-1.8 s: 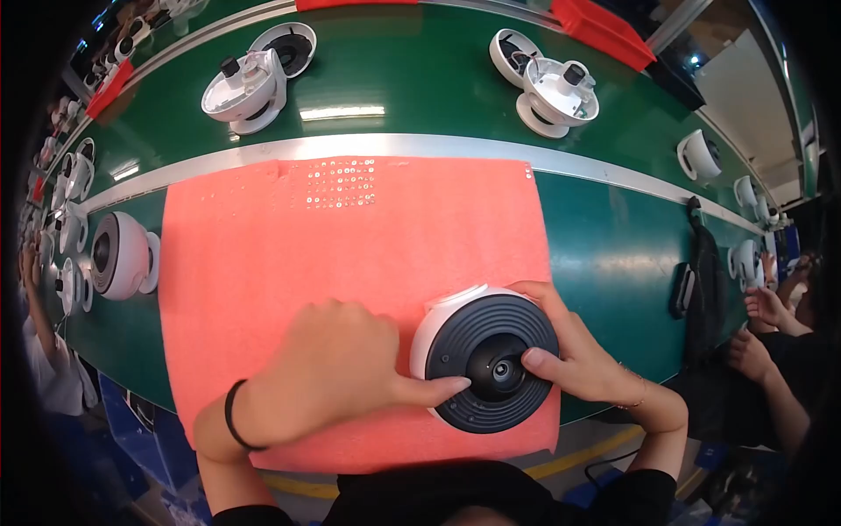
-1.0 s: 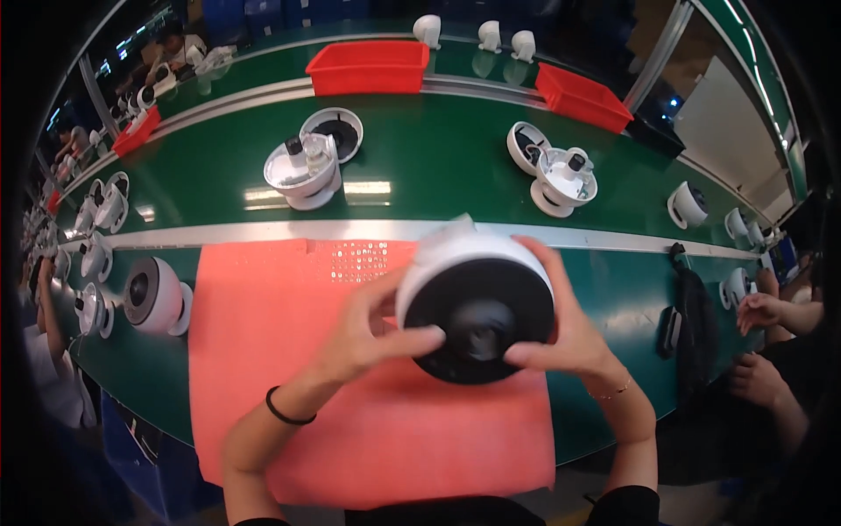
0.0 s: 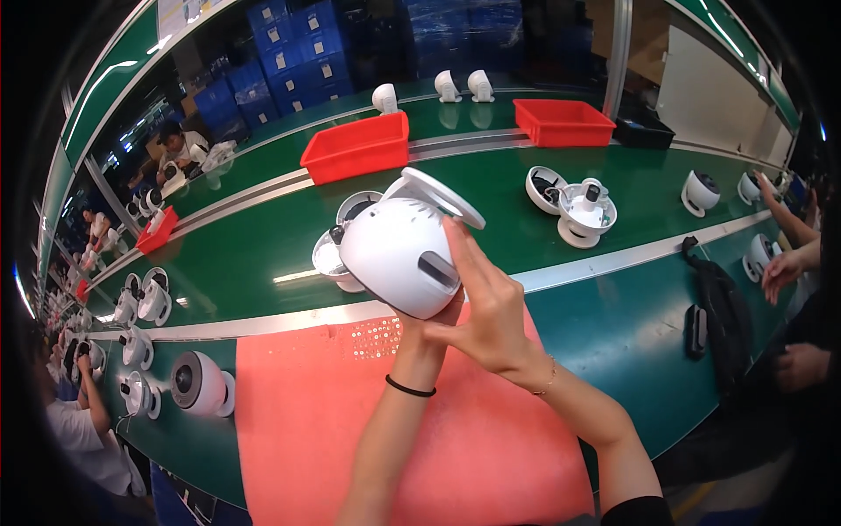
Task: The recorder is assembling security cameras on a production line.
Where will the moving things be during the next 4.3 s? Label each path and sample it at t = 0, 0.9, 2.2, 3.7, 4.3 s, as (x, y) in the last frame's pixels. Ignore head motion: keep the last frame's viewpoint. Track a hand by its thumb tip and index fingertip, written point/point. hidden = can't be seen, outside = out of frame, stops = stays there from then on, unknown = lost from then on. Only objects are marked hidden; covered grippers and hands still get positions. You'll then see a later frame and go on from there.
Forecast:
white dome security camera: (401, 250) (525, 216) (559, 272) stops
white dome security camera: (334, 256) (334, 256) (356, 242) (436, 471) (440, 468)
white dome security camera: (585, 210) (585, 210) (576, 259) hidden hidden
left hand: (370, 256)/(414, 224) (385, 240)/(339, 249) (313, 232)/(344, 239) (400, 482)/(399, 470) (429, 514)/(393, 478)
right hand: (423, 317)/(452, 220) (554, 203)/(528, 222) (631, 292)/(622, 288) (518, 523)/(488, 495) (479, 487)/(472, 450)

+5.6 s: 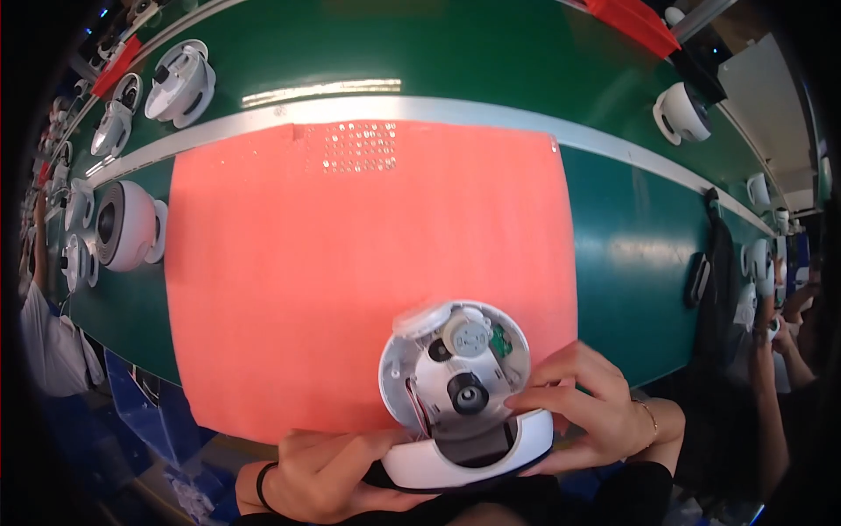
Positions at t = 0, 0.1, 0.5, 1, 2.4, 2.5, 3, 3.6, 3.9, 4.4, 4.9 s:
white dome security camera: (456, 388) (455, 382) (448, 381) (452, 384) (464, 382) (459, 382) (456, 376) (443, 376) (443, 384) (436, 397) (443, 395)
left hand: (421, 482)/(397, 439) (415, 482)/(402, 446) (406, 472)/(399, 439) (416, 473)/(401, 446) (423, 443)/(367, 412) (426, 438)/(357, 408) (424, 432)/(352, 406) (417, 438)/(346, 413) (419, 444)/(347, 419) (416, 443)/(344, 417) (404, 430)/(360, 392)
right hand: (518, 468)/(517, 400) (517, 475)/(516, 417) (500, 468)/(511, 419) (491, 482)/(500, 432) (509, 393)/(521, 351) (505, 368)/(526, 347) (503, 344)/(524, 327) (455, 458)/(428, 441) (456, 470)/(441, 455) (478, 447)/(441, 397) (470, 431)/(457, 336)

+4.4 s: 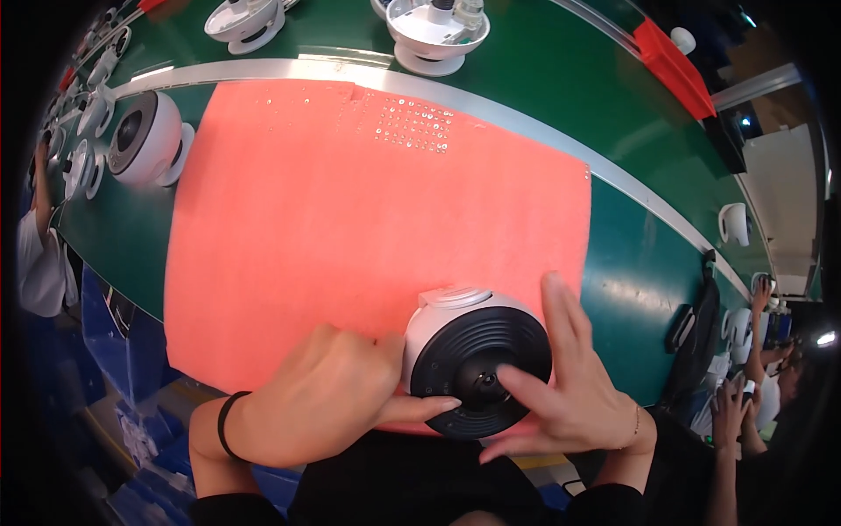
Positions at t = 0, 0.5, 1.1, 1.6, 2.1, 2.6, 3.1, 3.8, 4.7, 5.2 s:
white dome security camera: (476, 362) (475, 363) (534, 227) (631, 36) (649, 23) (665, 64) (723, 105) (685, 139) stops
white dome security camera: (436, 29) (436, 29) (436, 29) hidden hidden hidden (592, 65) (532, 119) (483, 332) (489, 293)
left hand: (445, 407)/(371, 373) (426, 396)/(384, 351) (483, 347)/(458, 96) outside outside outside (613, 58)/(573, 55) (562, 43)/(563, 77) (532, 318)/(539, 304) (431, 326)/(442, 294)
right hand: (501, 419)/(492, 357) (499, 402)/(506, 305) (575, 318)/(612, 148) (663, 187)/(760, 85) (686, 113)/(757, 72) (702, 158)/(798, 139) (759, 145)/(709, 118) (649, 146)/(712, 126) (552, 391)/(531, 328) (558, 292)/(544, 236)

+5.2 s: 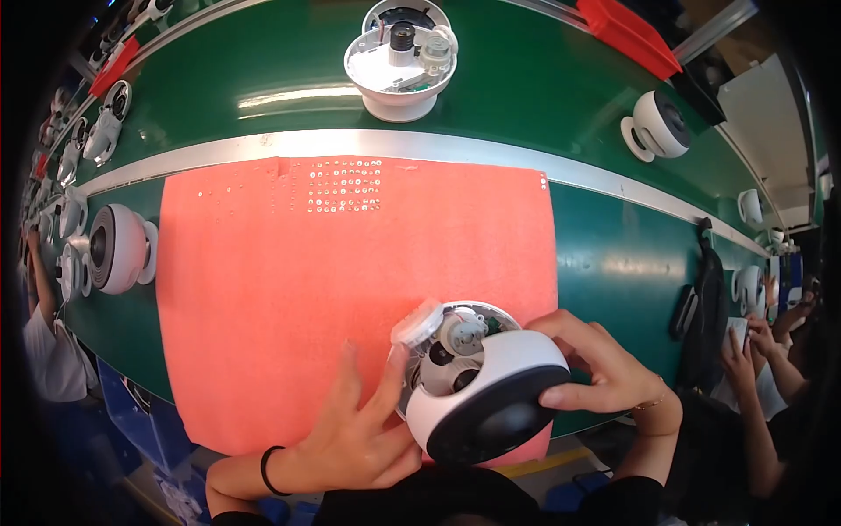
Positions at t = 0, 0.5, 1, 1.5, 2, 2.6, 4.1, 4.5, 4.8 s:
white dome security camera: (473, 381) (469, 375) (472, 378) (456, 379) (450, 379) (449, 435) (621, 116) stops
white dome security camera: (401, 68) (401, 68) (401, 68) (401, 68) (401, 68) (401, 68) (697, 145) (690, 285) (571, 346)
left hand: (414, 438)/(419, 409) (441, 428)/(389, 391) (440, 417)/(375, 408) (418, 421)/(368, 408) (407, 414)/(357, 395) (432, 447)/(383, 304) (491, 66)/(464, 88) (489, 282)/(578, 312) (433, 403)/(484, 407)
right hand: (535, 406)/(518, 339) (509, 367)/(511, 332) (504, 344)/(519, 323) (484, 441)/(466, 410) (477, 427)/(477, 379) (466, 426)/(513, 282) (686, 159)/(682, 142) (715, 297)/(690, 262) (614, 326)/(586, 299)

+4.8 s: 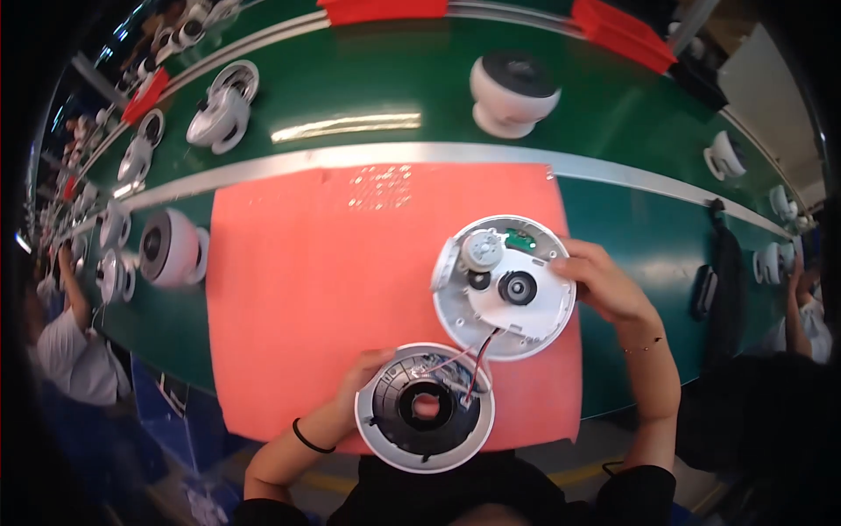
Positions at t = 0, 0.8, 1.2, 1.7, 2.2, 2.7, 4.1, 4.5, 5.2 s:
white dome security camera: (503, 287) (501, 304) (529, 298) (506, 331) (498, 327) (501, 331) (515, 276) (457, 118) (542, 66)
white dome security camera: (219, 117) (219, 117) (219, 117) (219, 117) (219, 117) (219, 117) (219, 117) (219, 117) (371, 73)
left hand: (386, 344)/(439, 359) (440, 366)/(470, 330) (470, 361)/(476, 338) (434, 363)/(431, 339) (449, 379)/(431, 342) (467, 379)/(409, 367) (495, 352)/(451, 217) (318, 116)/(391, 96) (367, 75)/(365, 85)
right hand: (551, 269)/(529, 252) (572, 422)/(555, 414) (585, 302)/(565, 235) (568, 347)/(564, 312) (557, 352)/(551, 318) (536, 309)/(559, 307) (524, 312)/(540, 206) (466, 243)/(541, 73) (567, 62)/(550, 73)

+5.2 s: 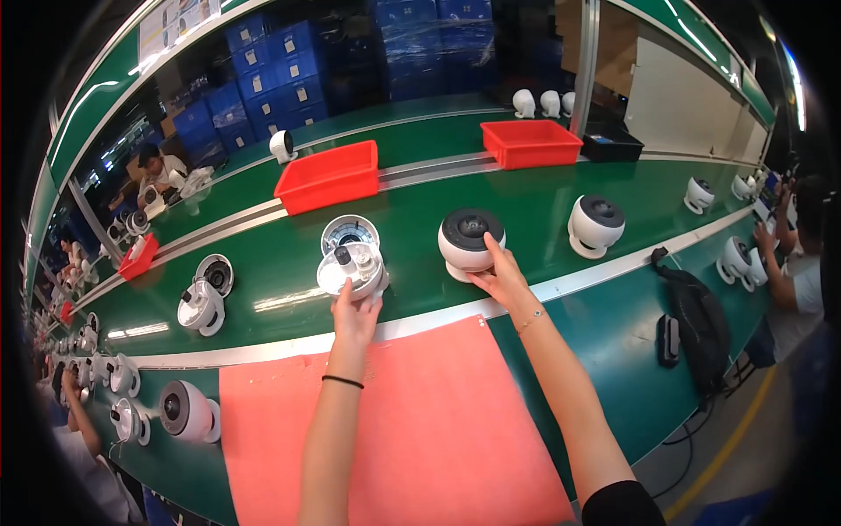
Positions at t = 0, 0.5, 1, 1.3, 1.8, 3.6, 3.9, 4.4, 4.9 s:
white dome security camera: (472, 242) (486, 251) stops
white dome security camera: (351, 270) (343, 327) (356, 382) (388, 445) (424, 495) (411, 497) (419, 497) (364, 405) (397, 260)
left hand: (351, 280)/(350, 283) (297, 330)/(327, 322) (307, 352)/(337, 352) (400, 408)/(406, 416) (385, 455)/(388, 443) (398, 525)/(353, 523) (396, 516)/(397, 482) (346, 452)/(323, 378) (339, 258)/(371, 244)
right hand: (486, 235)/(480, 242) (454, 328)/(442, 290) (497, 389)/(501, 388) (500, 472)/(488, 444) (458, 514)/(456, 480) outside/(394, 509) (443, 513)/(424, 457) (368, 449)/(375, 358) (407, 310)/(437, 237)

